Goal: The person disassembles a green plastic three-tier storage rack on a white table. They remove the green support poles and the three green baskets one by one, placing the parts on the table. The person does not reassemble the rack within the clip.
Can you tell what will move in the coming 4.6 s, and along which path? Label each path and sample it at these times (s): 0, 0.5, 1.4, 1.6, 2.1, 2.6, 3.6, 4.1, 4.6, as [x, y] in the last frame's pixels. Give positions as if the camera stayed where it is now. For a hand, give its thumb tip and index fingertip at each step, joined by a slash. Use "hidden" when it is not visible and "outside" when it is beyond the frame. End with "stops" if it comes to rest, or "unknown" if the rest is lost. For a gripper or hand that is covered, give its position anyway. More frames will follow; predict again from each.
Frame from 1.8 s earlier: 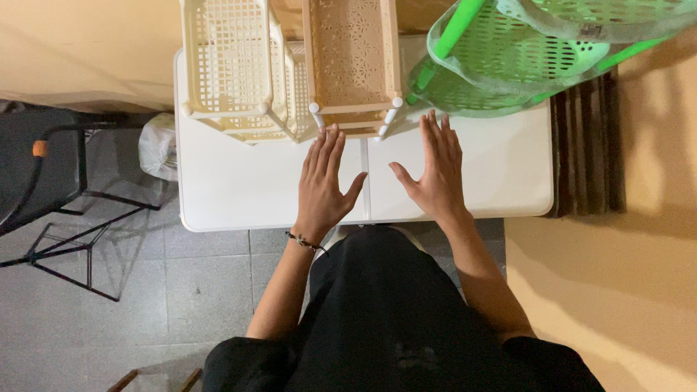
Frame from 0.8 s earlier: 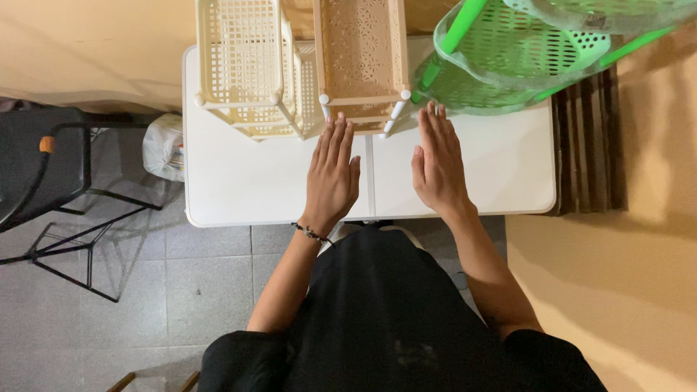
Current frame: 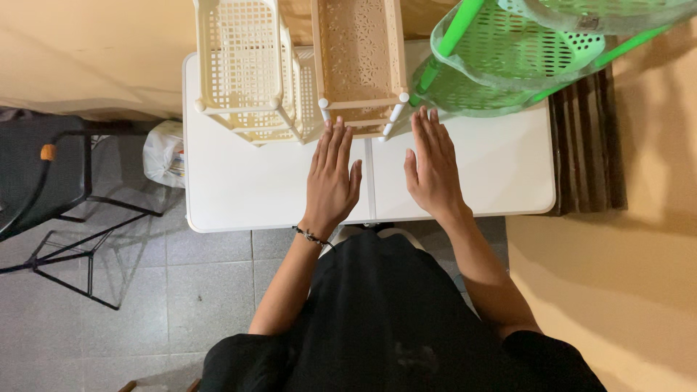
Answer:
green triangular basket with corner caps: [604, 11] [604, 11] [604, 11] [604, 11] [604, 11] outside outside outside outside
green tiered rack frame: [514, 62] [514, 62] [514, 62] [514, 62] [514, 62] [525, 56] [554, 118] stops
green support pole: [460, 26] [460, 26] [460, 26] [460, 26] [460, 26] [450, 12] [578, 32] [573, 51] [577, 49]
left hand: [356, 160]/[347, 126] [351, 162]/[346, 126] [422, 138]/[421, 103] [450, 128]/[449, 93] [464, 111]/[455, 75] [449, 19]/outside [555, 61]/[535, 14] [554, 83]/[539, 47] [567, 78]/[531, 28]
right hand: [410, 151]/[419, 114] [403, 154]/[420, 116] [489, 134]/[522, 99] [521, 123]/[556, 86] [547, 111]/[581, 73] [508, 26]/outside [561, 69]/outside [571, 68]/[596, 4] [568, 74]/[594, 6]

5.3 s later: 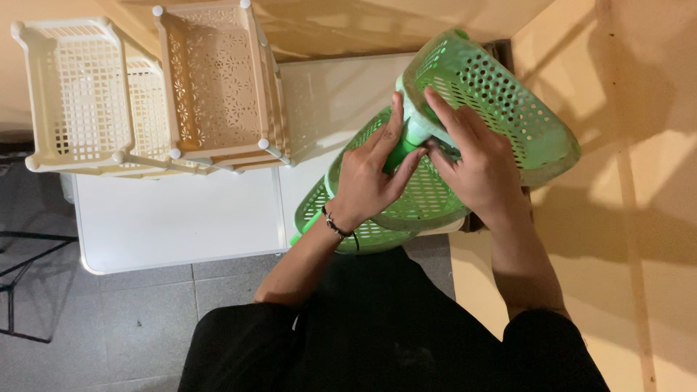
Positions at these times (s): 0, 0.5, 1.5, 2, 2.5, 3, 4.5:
green triangular basket with corner caps: [490, 103] [492, 103] [495, 99] [515, 72] [502, 68] [500, 17] [467, 81]
green tiered rack frame: [405, 196] [404, 197] [402, 199] [410, 161] [416, 170] [419, 142] [397, 183]
green support pole: [400, 155] [397, 151] [412, 147] [418, 171] [456, 201] [547, 122] hidden
left hand: [423, 155]/[398, 94] [424, 151]/[379, 93] [443, 149]/[419, 126] [398, 83]/[377, 41] [408, 38]/[407, 35] [376, 22]/[364, 24] [425, 150]/[403, 96]
right hand: [427, 147]/[430, 90] [432, 134]/[440, 85] [441, 126]/[452, 79] [474, 128]/[495, 92] [511, 156]/[526, 125] [651, 100]/[676, 29] [465, 125]/[439, 90]

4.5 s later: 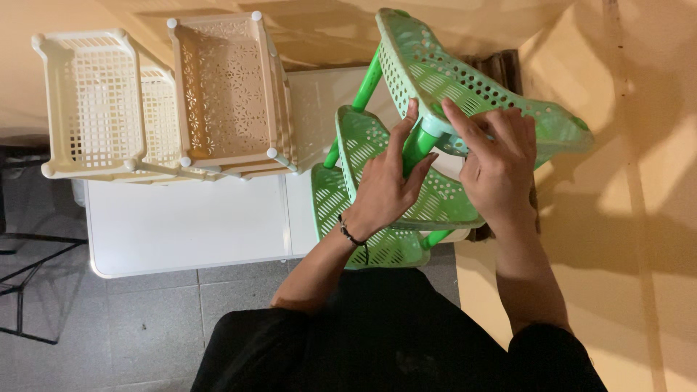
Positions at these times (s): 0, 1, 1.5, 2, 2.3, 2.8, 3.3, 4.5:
green triangular basket with corner caps: [474, 93] [473, 94] [478, 86] [464, 83] [483, 51] [475, 45] [499, 61] [517, 50]
green tiered rack frame: [403, 191] [399, 191] [406, 189] [408, 179] [428, 159] [436, 187] [459, 195] [451, 211]
green support pole: hidden hidden [553, 168] [528, 138] [534, 105] [501, 105] hidden hidden
left hand: [432, 159]/[411, 106] [432, 147]/[421, 146] [435, 151]/[422, 153] [421, 144]/[412, 148] [427, 115]/[430, 123] [396, 109]/[346, 89] [391, 107]/[370, 70] [439, 138]/[420, 101]
right hand: [471, 136]/[446, 102] [442, 135]/[456, 110] [466, 120]/[478, 97] [470, 163]/[489, 151] [411, 171]/[417, 150] [517, 168]/[521, 148] [582, 162]/[602, 156] [460, 96]/[464, 79]

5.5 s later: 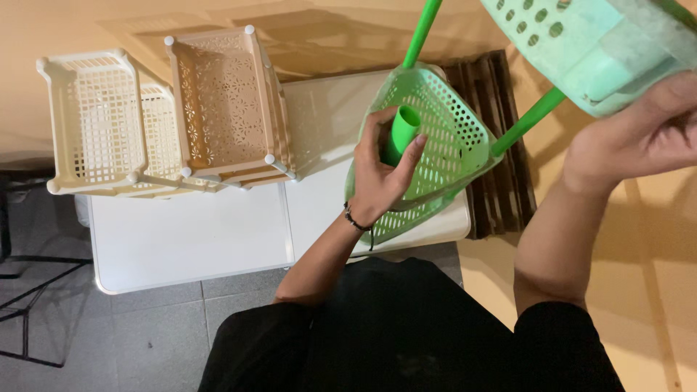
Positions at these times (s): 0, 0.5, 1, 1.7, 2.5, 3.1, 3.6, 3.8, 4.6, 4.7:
green triangular basket with corner caps: [594, 44] [615, 79] [558, 101] [506, 117] [509, 74] [372, 92] [352, 100] [350, 102] [341, 110] [343, 113]
green tiered rack frame: [425, 152] [449, 106] [435, 115] [477, 102] stops
left hand: [422, 137]/[403, 112] [488, 159]/[472, 132] [492, 165]/[489, 133] [444, 165]/[437, 144] [369, 133]/[400, 123] [338, 161]/[326, 140] [336, 166]/[327, 164] [331, 167]/[328, 167] [327, 174]/[323, 175] [327, 175]/[319, 177]
right hand: [686, 85]/[663, 67] [682, 159]/[696, 126] [575, 212]/[597, 182] [509, 238]/[523, 209] [459, 223]/[467, 208] [410, 157]/[428, 140] [370, 157]/[379, 147] [363, 163]/[375, 151] [352, 156]/[360, 149] [359, 158]/[366, 153]

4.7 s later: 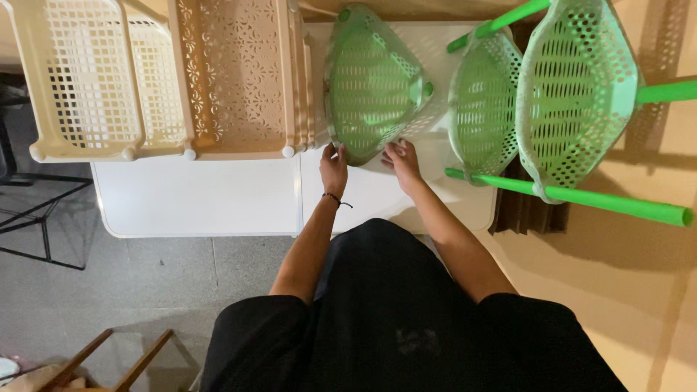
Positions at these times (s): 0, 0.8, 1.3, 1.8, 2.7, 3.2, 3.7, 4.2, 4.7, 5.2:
green tiered rack frame: [544, 103] [550, 106] [570, 158] [548, 202] [515, 231] [475, 238] [472, 253] [474, 265] [474, 261] [475, 252]
green support pole: hidden hidden [587, 22] [578, 102] [526, 128] [556, 221] [569, 228] [554, 223] [533, 200] [527, 175]
left hand: [342, 143]/[332, 141] [372, 172]/[372, 173] [452, 161]/[439, 131] [514, 199]/[489, 103] [475, 202]/[438, 145] [483, 230]/[451, 169] [481, 236]/[453, 171] [479, 237]/[457, 186] [472, 229]/[446, 180] [467, 221]/[436, 176]
right hand: [382, 135]/[391, 126] [531, 163]/[534, 157] [598, 227]/[601, 221] [600, 253]/[603, 232] [633, 305]/[637, 290] [619, 157]/[561, 189] [619, 162]/[567, 203] [596, 157]/[557, 189] [570, 129]/[540, 170] [547, 116]/[526, 158]

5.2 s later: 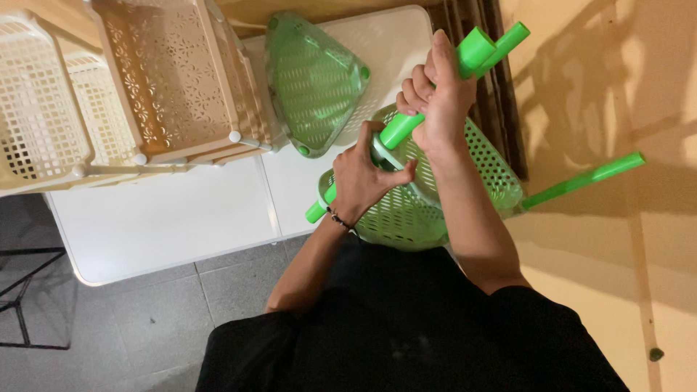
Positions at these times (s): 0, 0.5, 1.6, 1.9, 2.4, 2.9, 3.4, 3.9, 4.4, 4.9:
green tiered rack frame: [425, 185] [417, 180] [433, 172] [422, 167] [417, 166] [423, 174] [441, 181] [442, 175] [460, 133] [459, 140]
green support pole: [436, 90] [463, 96] [404, 13] [393, 40] [386, 44] [384, 45] [385, 20] stops
left hand: [417, 167]/[381, 134] [399, 161]/[364, 131] [433, 201]/[405, 163] [426, 211]/[399, 174] [422, 211]/[397, 176] [422, 216]/[394, 177] [417, 205]/[387, 169] [409, 210]/[375, 175] [404, 187]/[389, 169] [457, 189]/[432, 124]
right hand: [441, 43]/[440, 88] [479, 37]/[470, 89] outside/[418, 4] [409, 23]/[407, 33] [398, 29]/[397, 32] [402, 40]/[403, 40] outside [529, 14]/[524, 25] [681, 13]/[616, 34] [578, 81]/[529, 113]

